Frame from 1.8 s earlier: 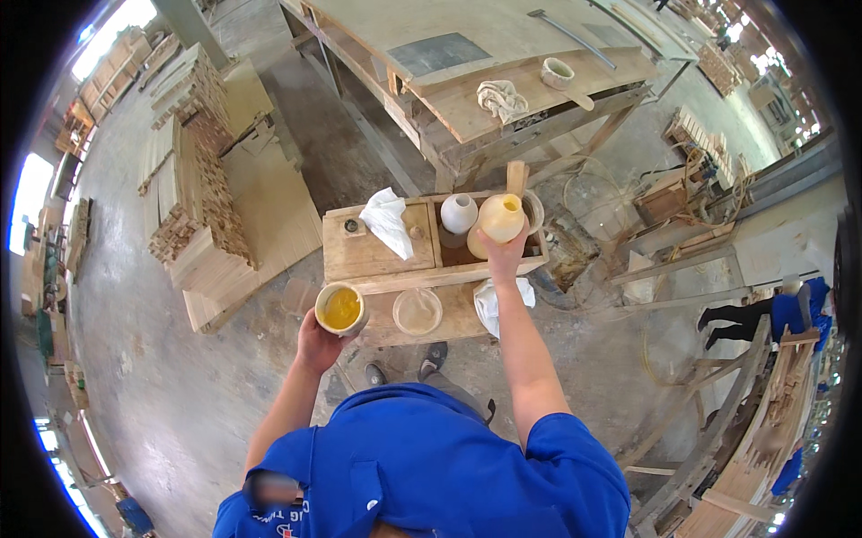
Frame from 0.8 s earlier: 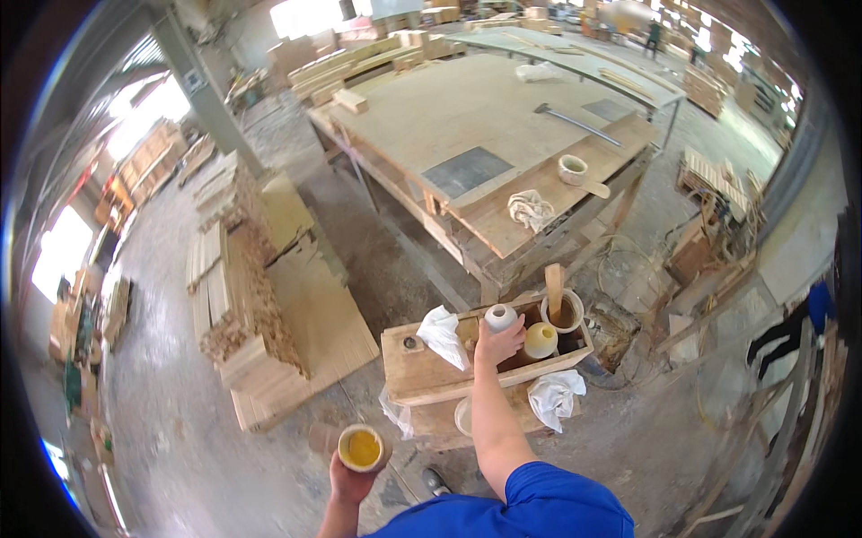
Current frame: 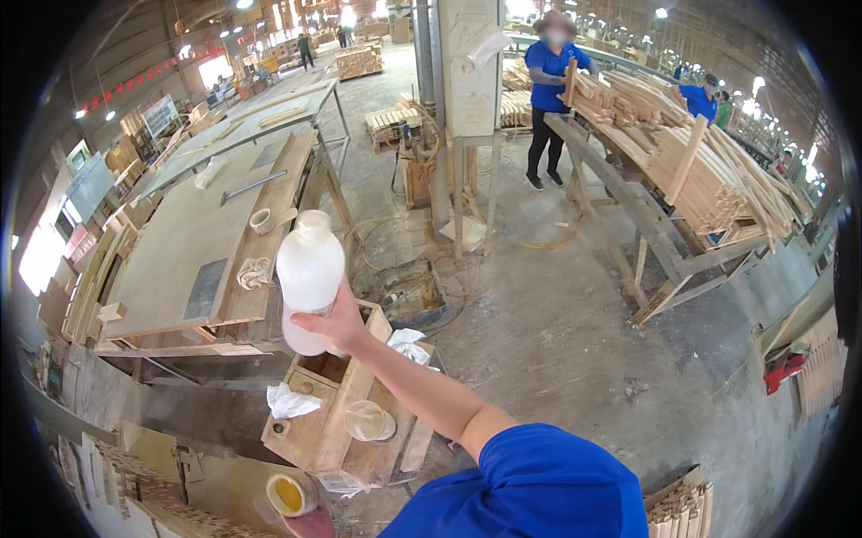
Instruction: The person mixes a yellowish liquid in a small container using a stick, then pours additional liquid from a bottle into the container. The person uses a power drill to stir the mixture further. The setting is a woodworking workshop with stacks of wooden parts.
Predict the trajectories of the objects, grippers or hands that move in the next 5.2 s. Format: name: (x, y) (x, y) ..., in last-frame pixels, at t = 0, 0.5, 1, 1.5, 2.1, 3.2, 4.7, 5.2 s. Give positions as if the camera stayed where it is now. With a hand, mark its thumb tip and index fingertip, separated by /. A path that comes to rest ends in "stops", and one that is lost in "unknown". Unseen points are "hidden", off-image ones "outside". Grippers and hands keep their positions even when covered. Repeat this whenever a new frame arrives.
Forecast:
cup of yellow mixture with wooden handle: (290, 494) (308, 445) (307, 454) (309, 451) (308, 450) (305, 455) (270, 459) (281, 431)
white plastic bottle: (310, 280) (298, 395) (285, 420) (277, 420) (261, 417) (249, 419) (296, 452) (318, 450)
left hand: (282, 502)/(283, 483) (292, 462)/(298, 443) (289, 472)/(299, 450) (292, 470)/(300, 448) (289, 468)/(299, 446) (289, 474)/(298, 453) (272, 487)/(273, 471) (278, 458)/(281, 435)
right hand: (295, 323)/(311, 255) (342, 384)/(267, 370) (327, 393)/(254, 402) (320, 389)/(245, 404) (304, 379)/(226, 396) (291, 384)/(212, 398) (334, 435)/(275, 430) (349, 462)/(309, 419)

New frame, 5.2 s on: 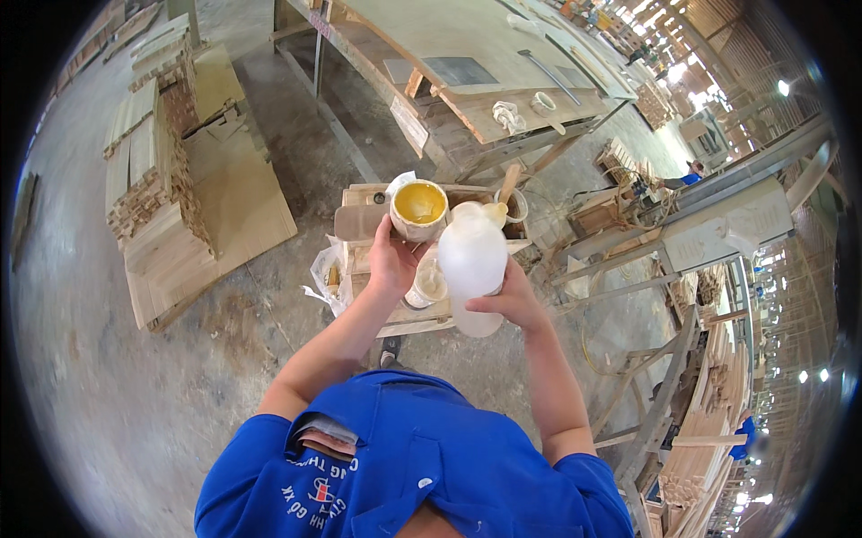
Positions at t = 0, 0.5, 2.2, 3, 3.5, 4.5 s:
cup of yellow mixture with wooden handle: (419, 208) (355, 249) (594, 309) (653, 287) (651, 289) (673, 312)
white plastic bottle: (473, 266) (495, 182) hidden hidden hidden hidden
curved wooden slat: hidden hidden hidden (723, 345) (720, 340) (730, 364)
left hand: (387, 217)/(409, 209) (335, 259)/(354, 244) (590, 303)/(596, 305) (654, 282)/(654, 284) (653, 287)/(651, 285) (674, 306)/(674, 309)
right hand: (472, 300)/(479, 239) (477, 196)/(503, 176) (562, 425)/(558, 427) (702, 377)/(700, 375) (709, 353)/(705, 353) (710, 356)/(709, 360)

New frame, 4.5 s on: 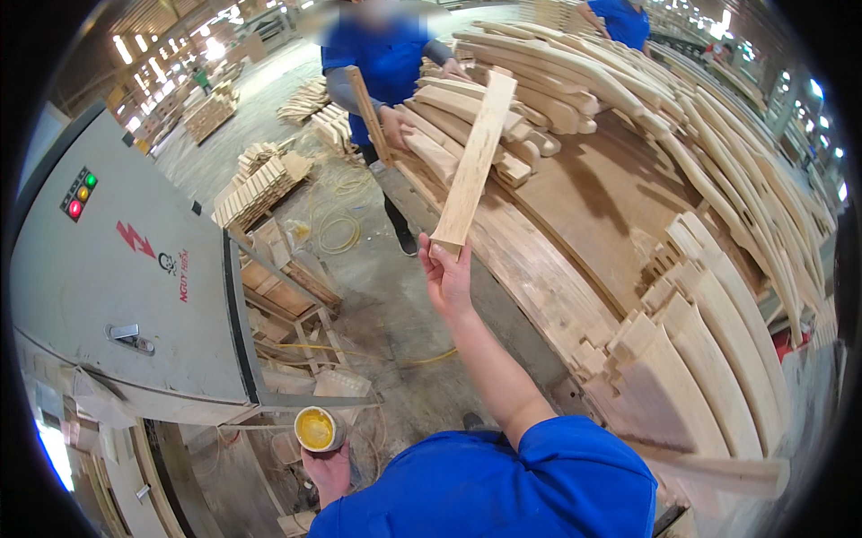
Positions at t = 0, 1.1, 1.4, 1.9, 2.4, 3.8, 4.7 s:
cup of yellow mixture with wooden handle: (317, 430) (329, 377) (332, 351) (351, 316) (346, 320) (339, 329) (342, 326)
curved wooden slat: (474, 161) (582, 230) stops
curved wooden slat: (431, 153) (420, 141) (407, 141) (404, 126) (385, 130) (406, 110) (331, 102)
left hand: (302, 440)/(312, 422) (308, 382)/(326, 371) (314, 355)/(331, 342) (329, 320)/(347, 309) (325, 324)/(341, 312) (317, 335)/(333, 322) (320, 329)/(338, 317)
right hand: (438, 246)/(455, 227) (442, 172)/(451, 145) (442, 164)/(447, 146) (448, 155)/(452, 149) (431, 170)/(433, 162) (407, 161)/(405, 142) (479, 81)/(467, 57)

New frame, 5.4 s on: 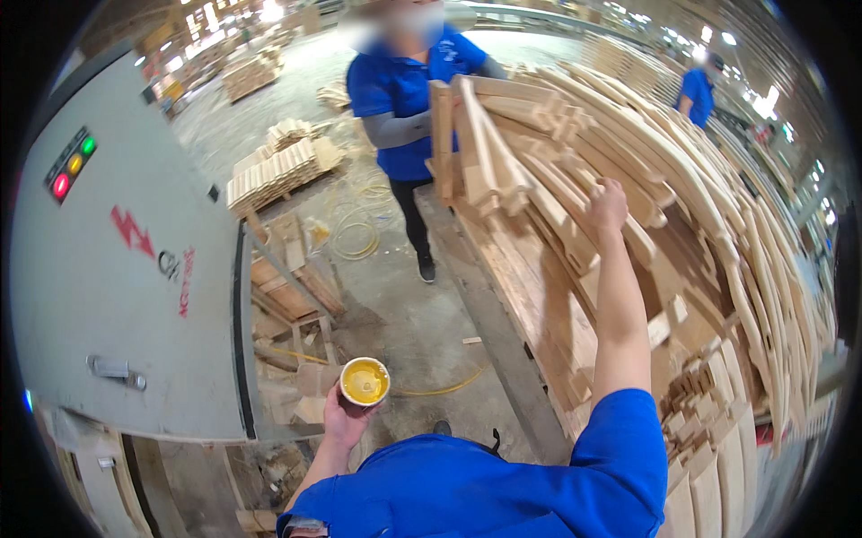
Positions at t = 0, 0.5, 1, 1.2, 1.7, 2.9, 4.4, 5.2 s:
cup of yellow mixture with wooden handle: (364, 385) (375, 435) outside outside outside outside (298, 500) (299, 500)
pneumatic drill with mixing shaft: hidden hidden hidden (276, 482) (276, 482) (254, 488) (269, 498) (266, 492)
left hand: (338, 383)/(359, 370) (346, 438)/(362, 425) outside outside outside outside (299, 512)/(295, 507) (298, 513)/(294, 508)
right hand: (601, 187)/(603, 178) (616, 144)/(611, 139) (297, 503)/(291, 501) (306, 536)/(302, 534) (298, 501)/(287, 494) (264, 489)/(250, 480) (278, 491)/(261, 501) (271, 486)/(259, 496)

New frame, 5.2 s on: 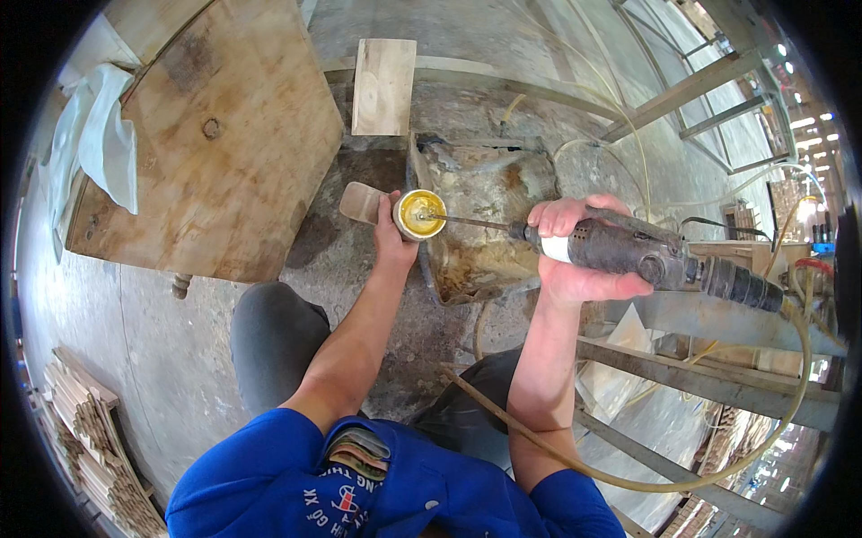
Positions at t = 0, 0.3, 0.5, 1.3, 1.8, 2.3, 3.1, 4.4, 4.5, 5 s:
left hand: (381, 198)/(396, 192) (388, 199)/(405, 195) (392, 200)/(409, 196) (394, 202)/(412, 200) (394, 202)/(411, 198) (396, 203)/(413, 198) stops

